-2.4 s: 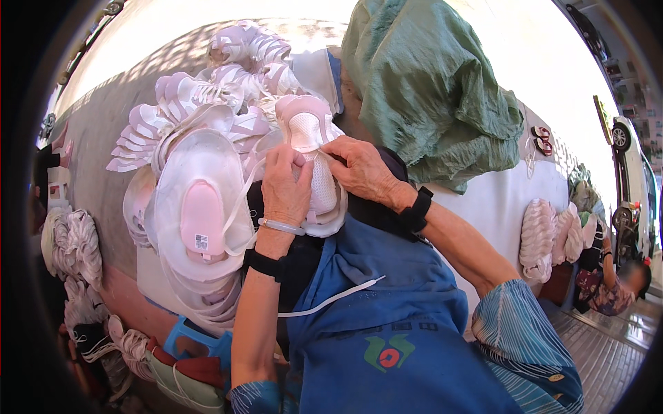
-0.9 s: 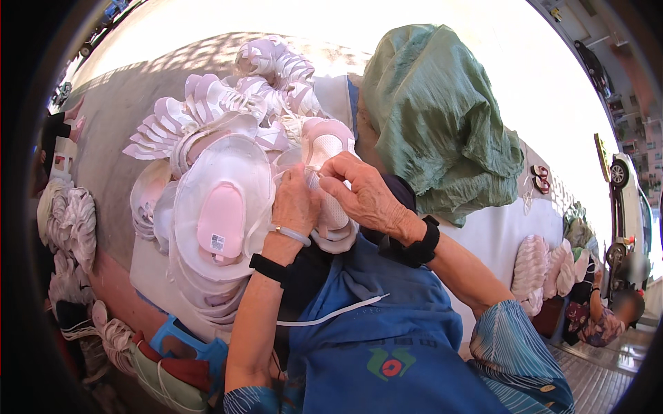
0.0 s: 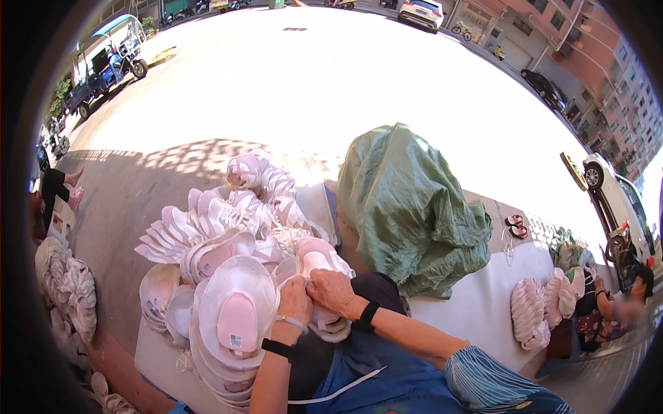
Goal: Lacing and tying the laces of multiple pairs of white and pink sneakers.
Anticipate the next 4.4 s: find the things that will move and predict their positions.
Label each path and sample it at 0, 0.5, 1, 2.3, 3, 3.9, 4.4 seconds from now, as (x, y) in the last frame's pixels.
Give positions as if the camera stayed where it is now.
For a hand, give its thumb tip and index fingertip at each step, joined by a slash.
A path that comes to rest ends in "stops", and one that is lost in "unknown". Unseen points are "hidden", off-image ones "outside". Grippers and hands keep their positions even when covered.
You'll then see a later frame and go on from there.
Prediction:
white and pink sneaker upper: (322, 285) (316, 273) (316, 272) (327, 287) (328, 289) (323, 286) (323, 286)
white flat shoelace: (308, 282) hidden hidden (329, 285) (372, 295) (334, 278) (335, 292)
left hand: (305, 290)/(304, 283) (306, 289)/(304, 282) (308, 293)/(306, 281) (316, 311)/(303, 284) (306, 301)/(304, 286) (299, 279)/(299, 277) (303, 283)/(303, 281)
right hand: (308, 284)/(318, 283) (310, 287)/(313, 284) (309, 293)/(310, 290) (360, 296)/(366, 305) (454, 286)/(457, 297) (328, 308)/(335, 307) (350, 367)/(363, 363)

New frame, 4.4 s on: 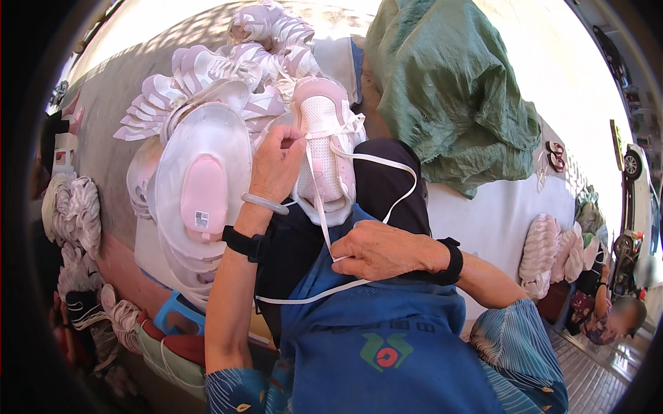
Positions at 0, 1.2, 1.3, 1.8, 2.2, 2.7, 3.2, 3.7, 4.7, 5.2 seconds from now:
white and pink sneaker upper: (323, 147) (324, 152) (325, 151) (330, 140) (313, 114) (308, 111) (316, 120) (318, 117) (322, 147) (326, 155)
white flat shoelace: (337, 155) (317, 200) (318, 200) (323, 176) hidden hidden hidden hidden (479, 296) (476, 273)
left hand: (297, 140)/(298, 138) (317, 180)/(331, 193) (320, 181)/(334, 192) (319, 193)/(325, 204) (309, 192)/(314, 202) (309, 199)/(309, 210) (306, 213)/(284, 217) (299, 197)/(287, 199) (320, 171)/(341, 182) (250, 132)/(277, 128)
right hand: (338, 269)/(356, 265) (316, 325)/(327, 317) (315, 343)/(325, 333) (346, 144)/(353, 145) (309, 136)/(313, 131) (309, 136)/(312, 131) (325, 154)/(329, 153) (317, 185)/(328, 175) unknown

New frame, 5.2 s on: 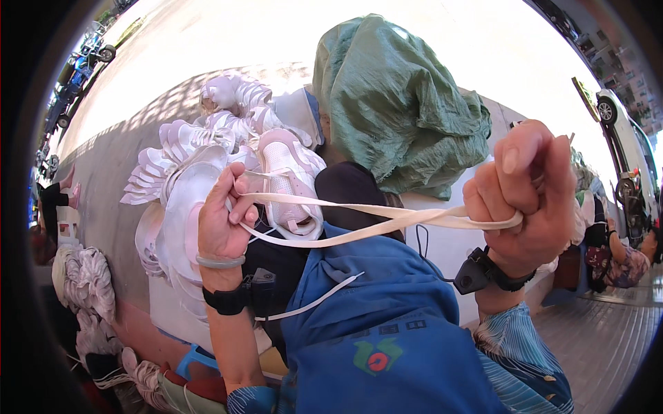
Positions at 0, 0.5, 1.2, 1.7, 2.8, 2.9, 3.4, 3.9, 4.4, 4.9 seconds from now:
white flat shoelace: (373, 212) (355, 202) (197, 224) (137, 187) hidden hidden hidden (294, 214) (282, 173) (276, 177)
left hand: (225, 172)/(242, 167) (186, 170)/(207, 166) (108, 296)/(154, 311) (56, 244)/(82, 248) unknown
right hand: (567, 132)/(519, 167) (615, 133)/(583, 116) (260, 202)/(254, 194) (184, 127)/(213, 156) unknown

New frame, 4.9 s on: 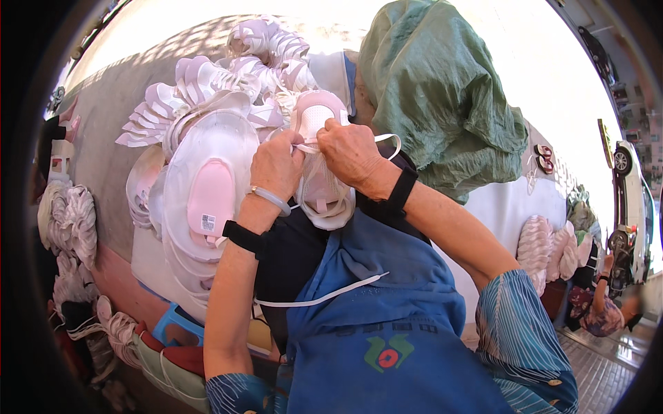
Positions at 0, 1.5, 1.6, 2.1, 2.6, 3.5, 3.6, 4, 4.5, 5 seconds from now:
white flat shoelace: (311, 147) (326, 135) (323, 135) (310, 141) (312, 141) (314, 141) (314, 140) (309, 140) (307, 190) (303, 209)
left hand: (300, 148)/(298, 143) (310, 142)/(309, 138) (308, 141)/(305, 138) (279, 142)/(269, 138) (277, 143)/(274, 139) (292, 170)/(284, 169) (292, 174)/(285, 172) (288, 178)/(279, 184) (308, 249)/(299, 248) (290, 222)/(296, 209)
right hand: (330, 147)/(333, 144) (333, 142)/(333, 147) (332, 143)/(331, 147) (331, 141)/(330, 147) (356, 140)/(352, 146) (361, 151)/(356, 159) (367, 144)/(358, 153) (366, 144)/(358, 153) (361, 145)/(354, 152) (325, 211)/(323, 219)

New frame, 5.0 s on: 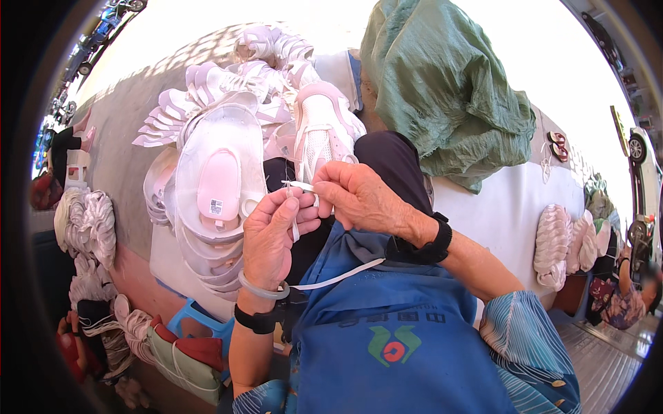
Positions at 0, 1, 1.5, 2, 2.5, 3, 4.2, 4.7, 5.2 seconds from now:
white flat shoelace: (300, 187) (298, 194) (339, 231) (442, 192) (346, 223) (316, 194) (337, 167) (335, 171) (332, 182)
left hand: (288, 200)/(295, 190) (308, 210)/(319, 208) (336, 239)/(333, 224) (325, 145)/(357, 158) (311, 175)/(323, 174) (314, 188)/(311, 189) (355, 204)/(363, 221) (353, 207)/(362, 224) (349, 215)/(354, 224)
right hand: (320, 187)/(319, 197) (314, 210)/(312, 201) (395, 205)/(379, 206) unknown

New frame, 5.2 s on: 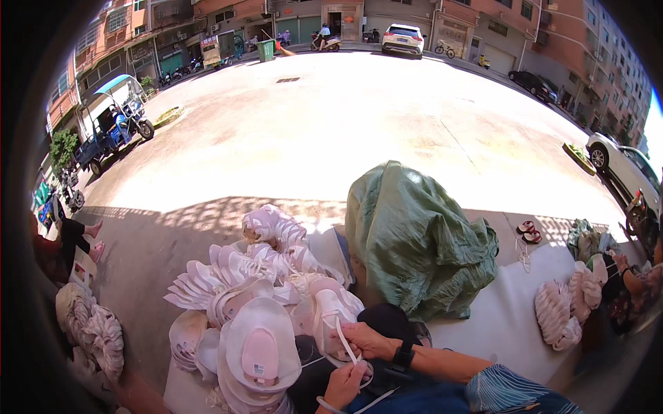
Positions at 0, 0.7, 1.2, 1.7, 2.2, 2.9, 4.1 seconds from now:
white flat shoelace: (345, 344) (327, 318) (329, 318) (338, 316) (342, 319) (349, 316) (339, 317)
left hand: (362, 364)/(366, 370) (179, 370)/(191, 370) (137, 411)/(142, 405) (300, 336)/(301, 332) (307, 325)/(303, 329) (303, 316)/(299, 314) (310, 327)/(307, 329)
right hand: (333, 331)/(335, 336) (368, 316)/(368, 320) (383, 309)/(385, 315) (395, 310)/(394, 311) (389, 311)/(386, 312) (401, 311)/(401, 310) (367, 338)/(363, 329)

